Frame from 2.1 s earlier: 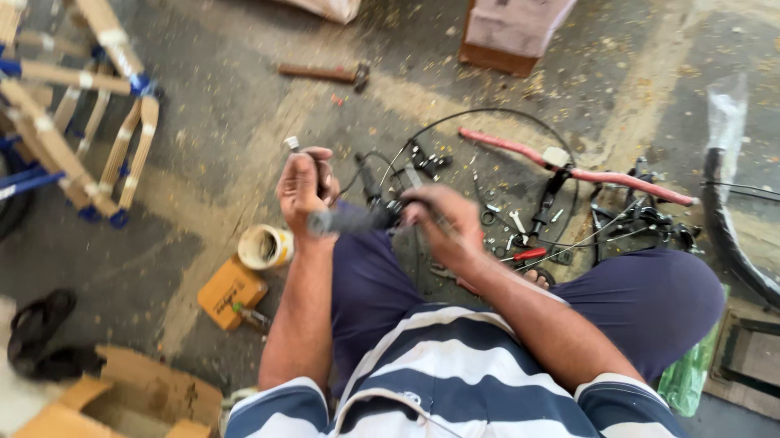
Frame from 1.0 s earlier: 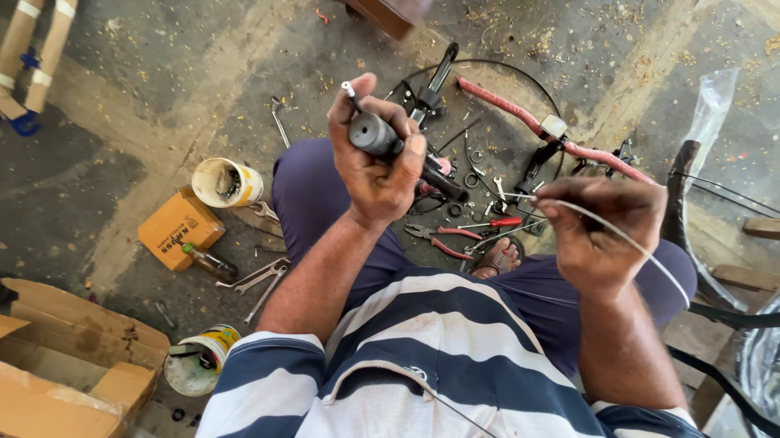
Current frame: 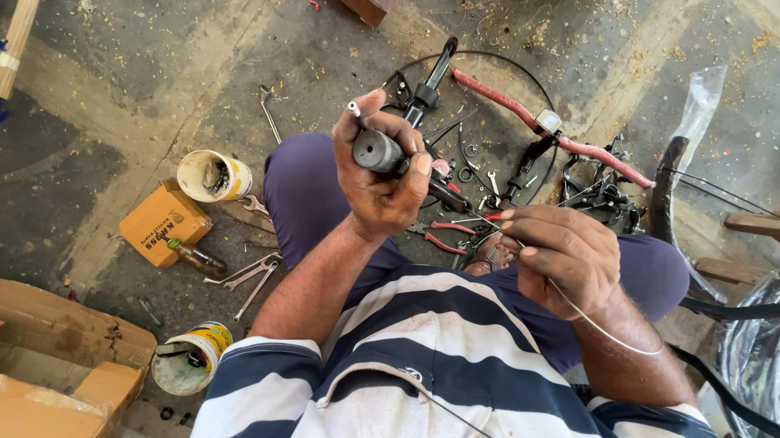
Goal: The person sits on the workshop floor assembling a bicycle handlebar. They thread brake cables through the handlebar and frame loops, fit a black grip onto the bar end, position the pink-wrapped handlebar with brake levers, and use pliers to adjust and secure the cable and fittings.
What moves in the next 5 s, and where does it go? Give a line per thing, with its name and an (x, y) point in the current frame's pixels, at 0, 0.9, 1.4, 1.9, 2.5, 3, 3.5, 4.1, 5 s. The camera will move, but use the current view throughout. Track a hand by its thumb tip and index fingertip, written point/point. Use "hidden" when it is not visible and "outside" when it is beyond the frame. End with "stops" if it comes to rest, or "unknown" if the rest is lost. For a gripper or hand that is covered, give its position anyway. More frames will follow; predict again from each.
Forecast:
pink-wrapped handlebar with black grips and brake levers: (435, 168) (433, 166) (431, 161) (482, 113) (467, 136) (483, 157) (489, 152) (486, 141) (444, 163)
wooden-handled hammer: outside outside outside outside outside outside (318, 77) (305, 130) (305, 130)
silver inner brake cable: (567, 299) (546, 248) (515, 219) (660, 40) (623, 35) (602, 32) (653, 38) (573, 56) (506, 88)
left hand: (421, 155)/(370, 101) (404, 145)/(357, 93) (389, 130)/(336, 75) (479, 112)/(475, 58) outside (324, 13)/outside (332, 105)/(323, 103) (353, 76)/(334, 29) (405, 53)/(372, 8)
right hand: (502, 233)/(524, 243) (446, 222)/(473, 189) (442, 207)/(441, 186) (489, 164)/(489, 82) (531, 121)/(514, 98) (557, 142)/(540, 126) (571, 141)/(550, 117) (495, 143)/(489, 84) (471, 128)/(484, 121)

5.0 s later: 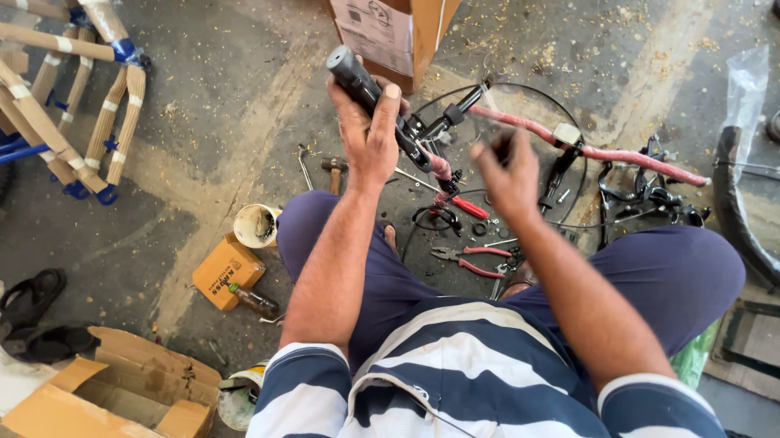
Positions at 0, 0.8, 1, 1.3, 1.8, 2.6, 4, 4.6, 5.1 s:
pink-wrapped handlebar with black grips and brake levers: (445, 180) (435, 166) (437, 161) (438, 166) (427, 148) (434, 163) (429, 157) (426, 151) (391, 184)
silver inner brake cable: (490, 103) (492, 70) (492, 62) (459, 3) (393, 142) (396, 129) (392, 152) (417, 163) (508, 152)
left hand: (393, 91)/(360, 62) (364, 65)/(328, 44) (370, 66)/(339, 46) (366, 68)/(340, 48) (366, 69)/(335, 44) (368, 74)/(345, 55) (358, 81)/(326, 66) (328, 80)/(330, 70) (281, 213)/(268, 209)
right hand: (474, 147)/(486, 139) (482, 248)/(462, 217) (426, 203)/(426, 167) (411, 203)/(421, 201) (400, 166)/(410, 162) (398, 138)/(400, 125) (387, 150)/(402, 126) (426, 174)/(425, 173) (657, 166)/(652, 159)

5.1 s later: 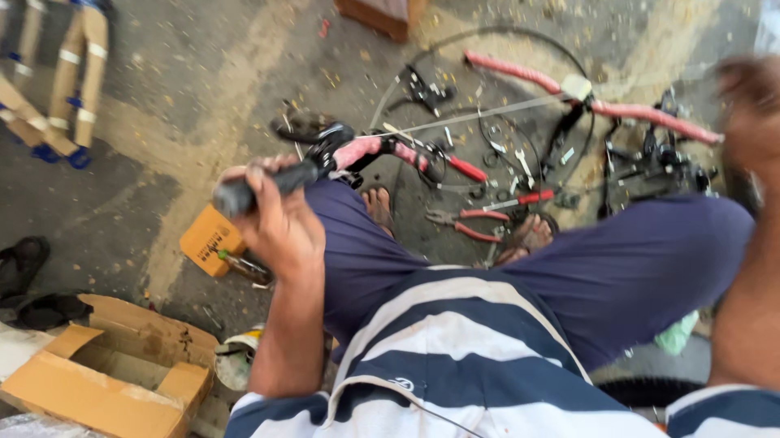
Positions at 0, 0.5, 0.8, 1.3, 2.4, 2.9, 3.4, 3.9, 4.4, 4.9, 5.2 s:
pink-wrapped handlebar with black grips and brake levers: (384, 144) (398, 169) (408, 187) stops
silver inner brake cable: (512, 107) (490, 122) (510, 127) (512, 163) (473, 129) (437, 62) (429, 81) (451, 107) (451, 118) (452, 119) (361, 124)
black brake cable housing: (469, 109) (469, 109) (469, 109) (469, 109) (469, 109) (469, 109) (502, 96) (500, 109) (502, 111) (505, 113) (496, 112)
left hand: (261, 179)/(246, 174) (237, 258)/(261, 246) (342, 291)/(336, 274) (457, 189)/(465, 151) (443, 130)/(457, 117) (419, 78)/(424, 66) (421, 90)/(425, 75) (427, 108)/(434, 99) (431, 117)/(437, 109) (429, 118)/(434, 111) (448, 136)/(452, 126)
right hand: (676, 123)/(670, 115) (667, 162)/(664, 155) (690, 156)/(691, 147) (581, 171)/(589, 158) (500, 126)/(503, 109) (474, 283)/(478, 278) (502, 266)/(496, 252) (522, 150)/(518, 138) (517, 135)/(515, 125) (508, 137)/(507, 127) (491, 143)/(488, 132)

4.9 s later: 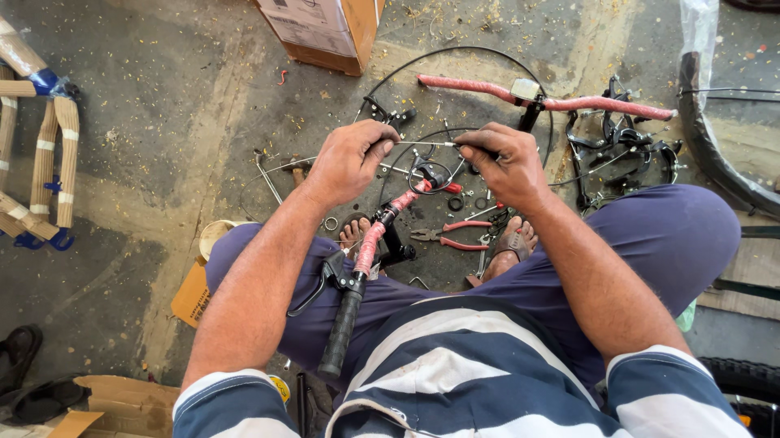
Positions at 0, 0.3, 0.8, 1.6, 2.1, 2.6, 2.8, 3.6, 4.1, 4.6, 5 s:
silver inner brake cable: (408, 142) (321, 163) (388, 137) (401, 157) (343, 206) (376, 165) (379, 177) (361, 243) (353, 245) hidden hidden
black brake cable housing: (451, 130) (441, 130) (436, 135) (440, 146) (418, 156) (413, 150) (427, 136) (397, 148) (384, 145) (388, 144) (410, 132)
left hand: (387, 146)/(390, 138) (407, 160)/(409, 149) (397, 151)/(398, 144) (399, 148)/(398, 140) (392, 159)/(393, 154) (389, 171)/(384, 178) (391, 174)/(386, 173) (372, 231)/(372, 229) (352, 192)/(352, 192) (370, 181)/(365, 180) (402, 206)/(397, 204)
right hand: (465, 150)/(462, 141) (451, 158)/(445, 149) (464, 139)/(458, 130) (465, 135)/(459, 122) (455, 142)/(451, 134) (442, 147)/(434, 142) (437, 153)/(431, 149) (389, 218)/(382, 212) (360, 248)/(354, 249) (398, 245)/(391, 235) (473, 190)/(454, 180)

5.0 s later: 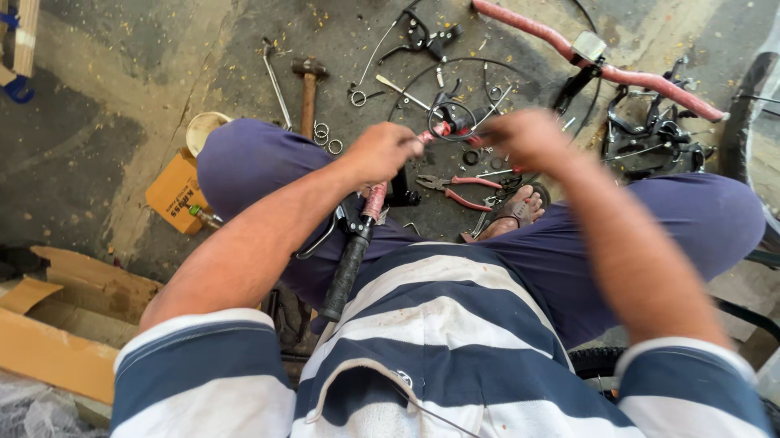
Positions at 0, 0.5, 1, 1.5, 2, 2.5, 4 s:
black brake cable housing: (475, 60) (500, 72) (435, 119) (518, 112) (426, 112) (428, 103) (427, 119)
left hand: (422, 146)/(415, 141) (395, 116)/(398, 129) (430, 133)/(434, 143) (422, 127)/(419, 143) (396, 104)/(397, 121) (395, 95)/(398, 129) (394, 99)/(392, 126)
right hand: (501, 147)/(483, 131) (595, 96)/(594, 81) (435, 156)/(445, 146) (608, 124)/(610, 106) (496, 226)/(503, 218) (411, 139)/(419, 104) (447, 133)/(456, 97)

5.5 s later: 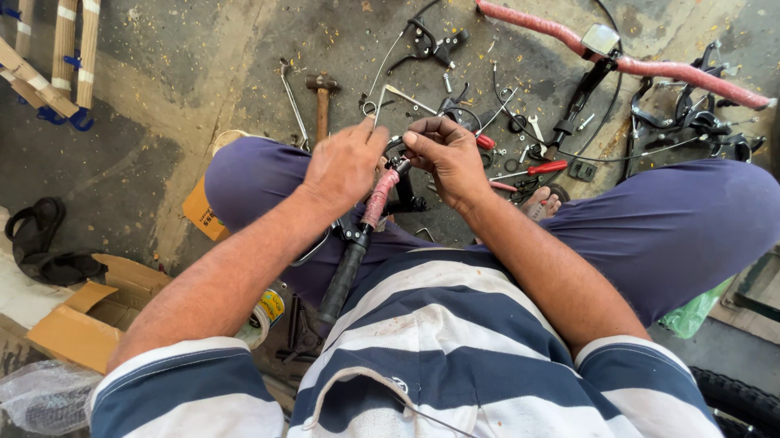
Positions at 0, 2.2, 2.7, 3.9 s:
pink-wrapped handlebar with black grips and brake levers: (395, 170) (768, 239) (724, 240) hidden
pink-wrapped handlebar without grips: (606, 60) (606, 60) (606, 60) (652, 20)
black brake cable housing: (396, 140) (683, 277) (634, 264) hidden
left hand: (382, 157)/(382, 137) (384, 98)/(399, 90) (384, 98)/(392, 92) (405, 100)/(400, 76)
right hand: (412, 138)/(415, 131) (776, 194)/outside (714, 221)/(764, 232) (657, 36)/(675, 17)

